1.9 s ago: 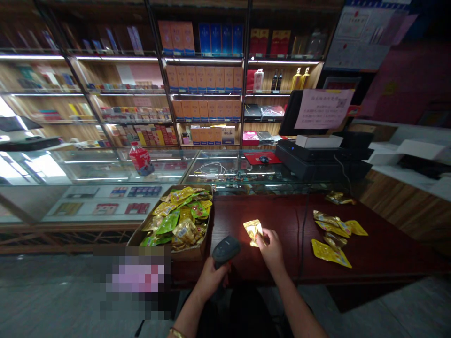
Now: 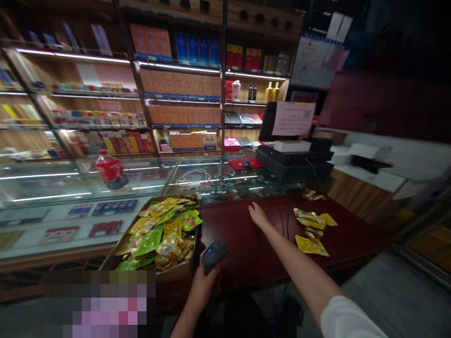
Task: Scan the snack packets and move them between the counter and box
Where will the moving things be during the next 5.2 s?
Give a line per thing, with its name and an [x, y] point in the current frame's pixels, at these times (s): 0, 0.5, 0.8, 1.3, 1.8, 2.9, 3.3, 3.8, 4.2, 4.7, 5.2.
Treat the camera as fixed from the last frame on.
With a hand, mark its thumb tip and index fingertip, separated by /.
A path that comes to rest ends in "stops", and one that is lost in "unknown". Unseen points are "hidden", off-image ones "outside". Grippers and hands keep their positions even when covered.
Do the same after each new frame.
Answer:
gold foil snack packet: [305, 215] [294, 213] [250, 231] [245, 232] [243, 233] hidden hidden hidden hidden hidden hidden
yellow snack packet: [310, 223] [310, 223] [310, 223] [310, 223] [310, 223] [310, 223] [310, 223] [255, 226] [244, 231] [244, 236] [247, 232]
right hand: [247, 206]/[249, 201] [288, 216]/[291, 212] [257, 231]/[254, 229] [246, 237]/[248, 224] [245, 238]/[246, 225] [209, 208]/[205, 201] [281, 214]/[291, 210] [252, 234]/[248, 228] [249, 239]/[244, 226] [249, 240]/[244, 233] [247, 237]/[251, 228]

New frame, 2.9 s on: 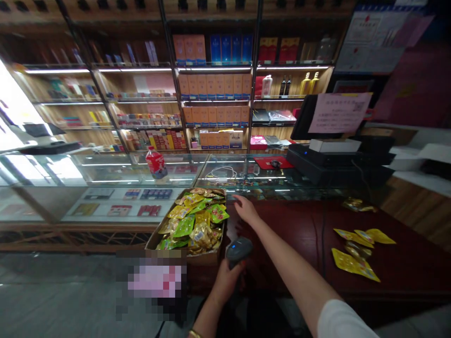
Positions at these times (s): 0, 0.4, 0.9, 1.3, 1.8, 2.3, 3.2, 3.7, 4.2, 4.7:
yellow snack packet: [352, 238] [352, 238] [281, 228] [269, 231] [269, 237] [272, 233] [212, 189] hidden hidden hidden
gold foil snack packet: [358, 251] [358, 251] [358, 251] [358, 251] [358, 251] [358, 251] [358, 251] [358, 251] [311, 235] [273, 233]
left hand: [245, 259]/[242, 268] [245, 259]/[243, 270] [248, 261]/[245, 274] [246, 262]/[244, 273] [250, 263]/[246, 275] [248, 265]/[247, 277] [247, 261]/[245, 271] stops
right hand: [235, 204]/[231, 196] [314, 220]/[327, 217] [279, 236]/[273, 229] [275, 241]/[270, 226] [275, 241]/[270, 233] [273, 239]/[277, 230] [218, 194]/[214, 186] [292, 229]/[299, 223] [307, 240]/[303, 235] [277, 244]/[279, 229]

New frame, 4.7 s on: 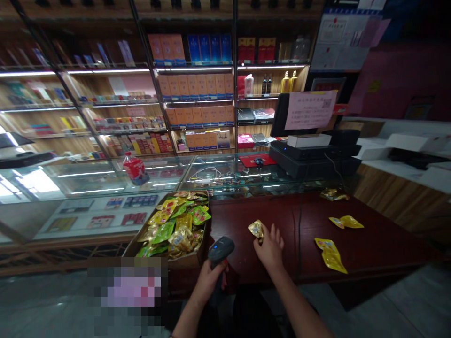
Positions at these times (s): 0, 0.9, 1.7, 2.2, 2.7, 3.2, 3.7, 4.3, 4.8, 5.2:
black barcode scanner: [221, 251] [220, 254] [221, 255] [220, 256] [221, 255] [221, 253] [225, 257] [233, 250] [221, 251] [221, 252]
gold foil snack packet: [256, 230] [250, 235] [250, 236] [250, 235] [250, 236] [252, 234] [251, 238] [252, 235] [237, 221] hidden
left hand: [227, 259]/[228, 271] [227, 262]/[227, 273] [228, 263]/[228, 275] [228, 264]/[227, 277] [229, 262]/[227, 275] [228, 261]/[228, 275] [234, 265]/[230, 279] [240, 263]/[238, 260] [229, 258]/[225, 267] [228, 261]/[225, 269]
right hand: [261, 240]/[262, 226] [253, 241]/[253, 227] [253, 241]/[253, 239] [253, 240]/[252, 236] [254, 241]/[252, 238] [253, 242]/[249, 228] [253, 244]/[249, 227] [252, 243]/[247, 229] [238, 222]/[241, 211] [201, 219]/[202, 208]

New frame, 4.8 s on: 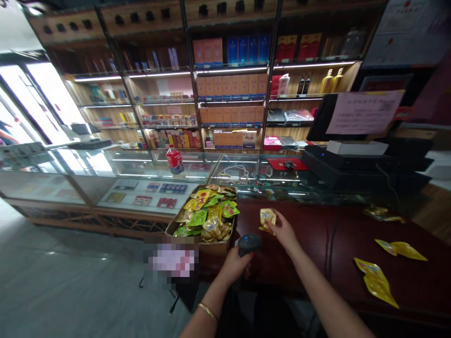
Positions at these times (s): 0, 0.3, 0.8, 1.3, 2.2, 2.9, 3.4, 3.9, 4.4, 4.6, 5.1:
black barcode scanner: [249, 244] [248, 246] [249, 246] [248, 246] [260, 247] [257, 244] [248, 248] [245, 244] [246, 244] [248, 245] [251, 251]
large yellow snack packet: [376, 282] [376, 282] [376, 282] [309, 252] [282, 239] [282, 238] [243, 210] [206, 215] stops
yellow snack packet: [402, 249] [402, 249] [402, 249] [402, 249] [402, 249] [402, 249] [402, 249] [402, 249] [328, 236] [302, 231] [286, 235]
left hand: [257, 253]/[251, 260] [256, 255]/[251, 262] [257, 255]/[251, 262] [257, 254]/[251, 262] [269, 257]/[263, 263] [265, 255]/[258, 262] [257, 255]/[253, 263] [253, 252]/[249, 264] [252, 252]/[248, 264] [255, 253]/[249, 265] [260, 261]/[252, 270]
right hand: [267, 221]/[270, 211] [232, 211]/[233, 201] [332, 245]/[355, 247] [310, 255]/[315, 244] [277, 241]/[282, 226] [278, 239]/[283, 225] [248, 213]/[252, 194] [282, 213]/[289, 208] unknown

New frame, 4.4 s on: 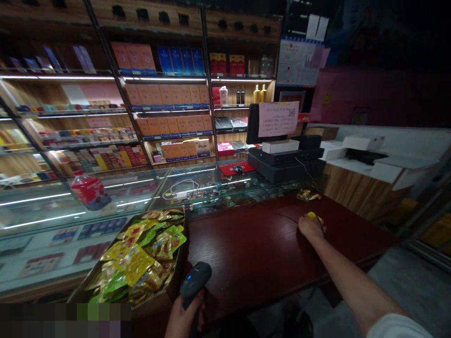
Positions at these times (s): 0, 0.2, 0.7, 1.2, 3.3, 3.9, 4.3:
black barcode scanner: [195, 282] [197, 284] [198, 292] [204, 292] hidden hidden [200, 287]
yellow snack packet: [277, 232] [257, 235] [240, 248] [237, 249] hidden hidden hidden
gold foil snack packet: [312, 197] [312, 197] [312, 197] [312, 197] hidden hidden [269, 236]
gold foil snack packet: [304, 194] [304, 194] [304, 194] [304, 194] hidden hidden [261, 243]
left hand: [201, 291]/[201, 308] [204, 293]/[202, 308] [208, 303]/[203, 317] [213, 305]/[207, 319] unknown

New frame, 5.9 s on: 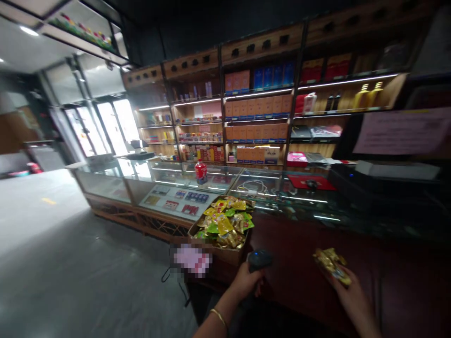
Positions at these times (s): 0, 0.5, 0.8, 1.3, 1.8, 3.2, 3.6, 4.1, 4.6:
black barcode scanner: [259, 260] [266, 267] [276, 281] [273, 279] [279, 276] [257, 260] [261, 260] [285, 282] [273, 276]
gold foil snack packet: [335, 269] [300, 253] [300, 252] [298, 253] [298, 252] hidden hidden hidden hidden
gold foil snack packet: [329, 256] [329, 256] [329, 256] [329, 256] [329, 256] [329, 256] [323, 256] [317, 257] [314, 257]
left hand: [267, 270]/[263, 279] [277, 282]/[266, 288] [286, 300]/[276, 301] [283, 295]/[273, 300] [290, 291]/[281, 296] [267, 268]/[262, 278] [271, 269]/[263, 277] [291, 299]/[285, 303] [278, 290]/[273, 293]
right hand: [329, 272]/[333, 264] [299, 260]/[302, 252] [299, 261]/[302, 250] [299, 263]/[302, 252] [298, 261]/[301, 252] [244, 220]/[236, 214] [324, 258]/[333, 252] [323, 256]/[326, 252] [315, 252]/[317, 249]

